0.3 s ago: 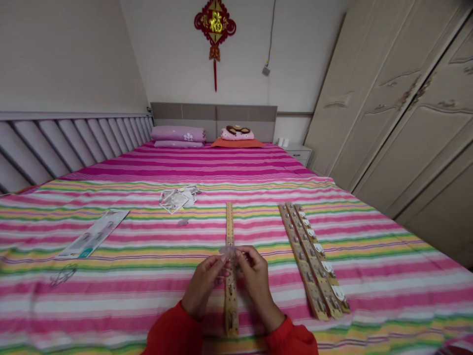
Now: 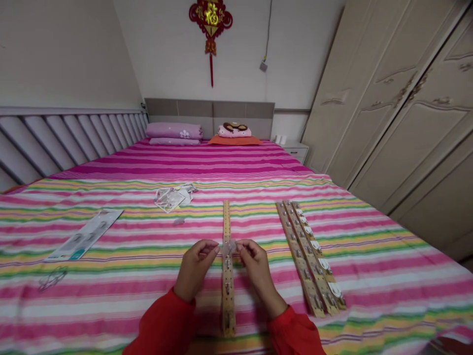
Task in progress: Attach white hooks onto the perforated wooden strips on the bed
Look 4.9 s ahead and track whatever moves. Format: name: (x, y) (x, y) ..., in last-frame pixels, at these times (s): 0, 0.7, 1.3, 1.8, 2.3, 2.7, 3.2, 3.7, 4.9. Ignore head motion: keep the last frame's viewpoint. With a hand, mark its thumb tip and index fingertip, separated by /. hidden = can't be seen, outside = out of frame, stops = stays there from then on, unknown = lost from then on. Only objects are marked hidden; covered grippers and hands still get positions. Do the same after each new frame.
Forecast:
clear adhesive hook: (228, 247) (227, 249) (229, 240) (228, 229) stops
left hand: (222, 250)/(218, 247) (222, 252)/(223, 239) (226, 241)/(221, 232) (229, 225)/(224, 226) (225, 227)/(223, 230) (224, 228)/(222, 231) (225, 229)/(225, 225) (224, 230)/(226, 224) (206, 226)/(204, 219)
right hand: (237, 245)/(237, 246) (237, 247)/(231, 240) (236, 242)/(237, 245) (231, 226)/(233, 229) (231, 228)/(232, 231) (231, 228)/(233, 231) (231, 230)/(230, 223) (232, 231)/(226, 223) unknown

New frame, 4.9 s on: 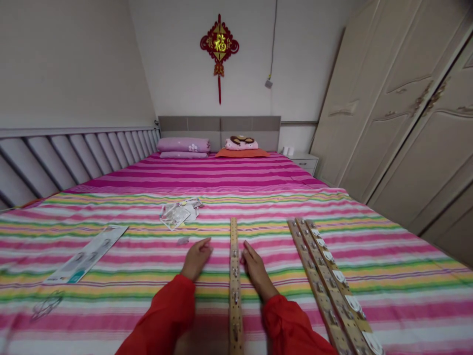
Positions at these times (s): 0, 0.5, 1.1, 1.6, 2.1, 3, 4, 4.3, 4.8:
clear adhesive hook: (183, 240) (184, 241) (200, 250) (209, 253) (230, 239) (233, 229) stops
left hand: (211, 247)/(210, 238) (184, 244)/(184, 241) (199, 250)/(196, 249) (210, 249)/(207, 251) (230, 238)/(228, 241) (232, 228)/(231, 230) (234, 232)/(234, 229) stops

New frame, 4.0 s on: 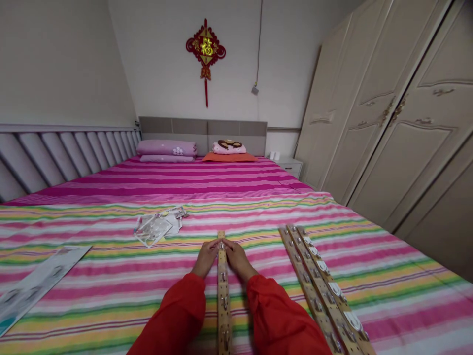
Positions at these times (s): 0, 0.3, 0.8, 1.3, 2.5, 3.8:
left hand: (222, 245)/(222, 241) (221, 248)/(222, 241) (220, 249)/(218, 243) (212, 270)/(210, 261) outside outside
right hand: (225, 246)/(217, 241) (224, 247)/(217, 241) (225, 245)/(222, 241) (235, 272)/(236, 262) outside outside

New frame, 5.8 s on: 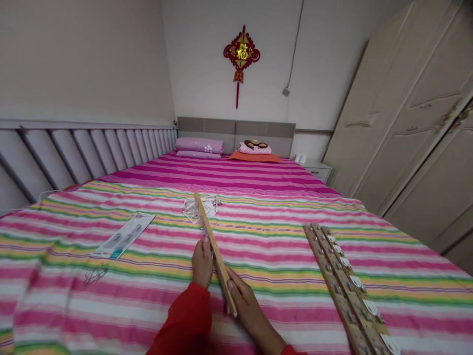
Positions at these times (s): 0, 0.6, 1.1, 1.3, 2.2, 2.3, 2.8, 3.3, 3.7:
perforated wooden strip: (214, 247) (209, 255) (216, 271) (226, 273) (225, 258) (224, 257) (225, 263) stops
perforated wooden strip: (333, 285) (333, 285) (333, 285) (333, 285) (333, 285) (333, 285) (331, 282) (289, 268) (225, 228)
left hand: (208, 238)/(213, 245) (194, 220)/(195, 222) (185, 225)/(189, 232) unknown
right hand: (227, 279)/(221, 264) (232, 298)/(224, 278) (250, 324)/(242, 305) (254, 318)/(243, 302) outside outside (361, 341)/(356, 342) (312, 319)/(308, 324) (236, 275)/(225, 267)

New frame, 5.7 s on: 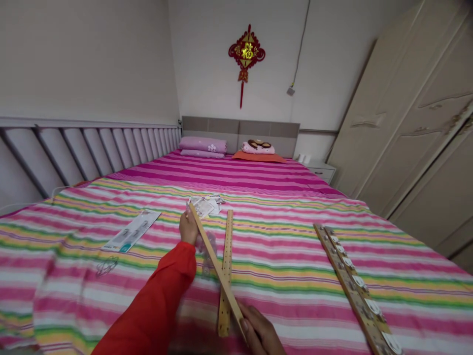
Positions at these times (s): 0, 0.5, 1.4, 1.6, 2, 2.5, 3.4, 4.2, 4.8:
perforated wooden strip: (215, 264) (224, 270) (241, 263) (238, 256) stops
perforated wooden strip: (346, 283) (346, 283) (346, 283) (346, 283) (351, 286) (345, 283) (238, 246) (230, 232) (231, 246)
clear adhesive hook: hidden hidden hidden hidden hidden hidden hidden (206, 327) (202, 304)
left hand: (189, 208)/(195, 214) (186, 216)/(192, 218) (240, 283)/(240, 266) (240, 288)/(242, 271) (239, 288)/(239, 269) (239, 287)/(239, 270) (230, 279)/(226, 262) (194, 323)/(190, 304) (194, 303)/(198, 285)
right hand: (243, 322)/(238, 299) (257, 322)/(246, 311) (250, 310)/(243, 299) (254, 321)/(245, 311) outside (380, 350)/(369, 341) (243, 297)/(240, 279) (231, 285)/(230, 265) (235, 297)/(231, 276)

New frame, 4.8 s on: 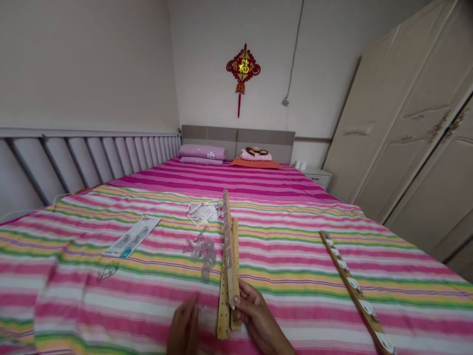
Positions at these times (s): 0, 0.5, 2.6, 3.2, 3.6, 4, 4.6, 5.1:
perforated wooden strip: (223, 274) (223, 274) (223, 274) (223, 274) (223, 274) (223, 274) (223, 274) (234, 267)
perforated wooden strip: (230, 249) (221, 250) hidden (248, 265) stops
wooden strip with white hooks: (352, 286) (352, 286) (352, 286) (352, 286) (352, 286) (354, 285) (327, 285) (284, 266)
clear adhesive hook: (202, 309) (183, 271) stops
left hand: (194, 306)/(198, 289) (225, 261)/(217, 251) (203, 225)/(204, 223) (247, 287)/(251, 271) (248, 292)/(250, 272) unknown
right hand: (234, 297)/(230, 278) (227, 305)/(220, 288) unknown

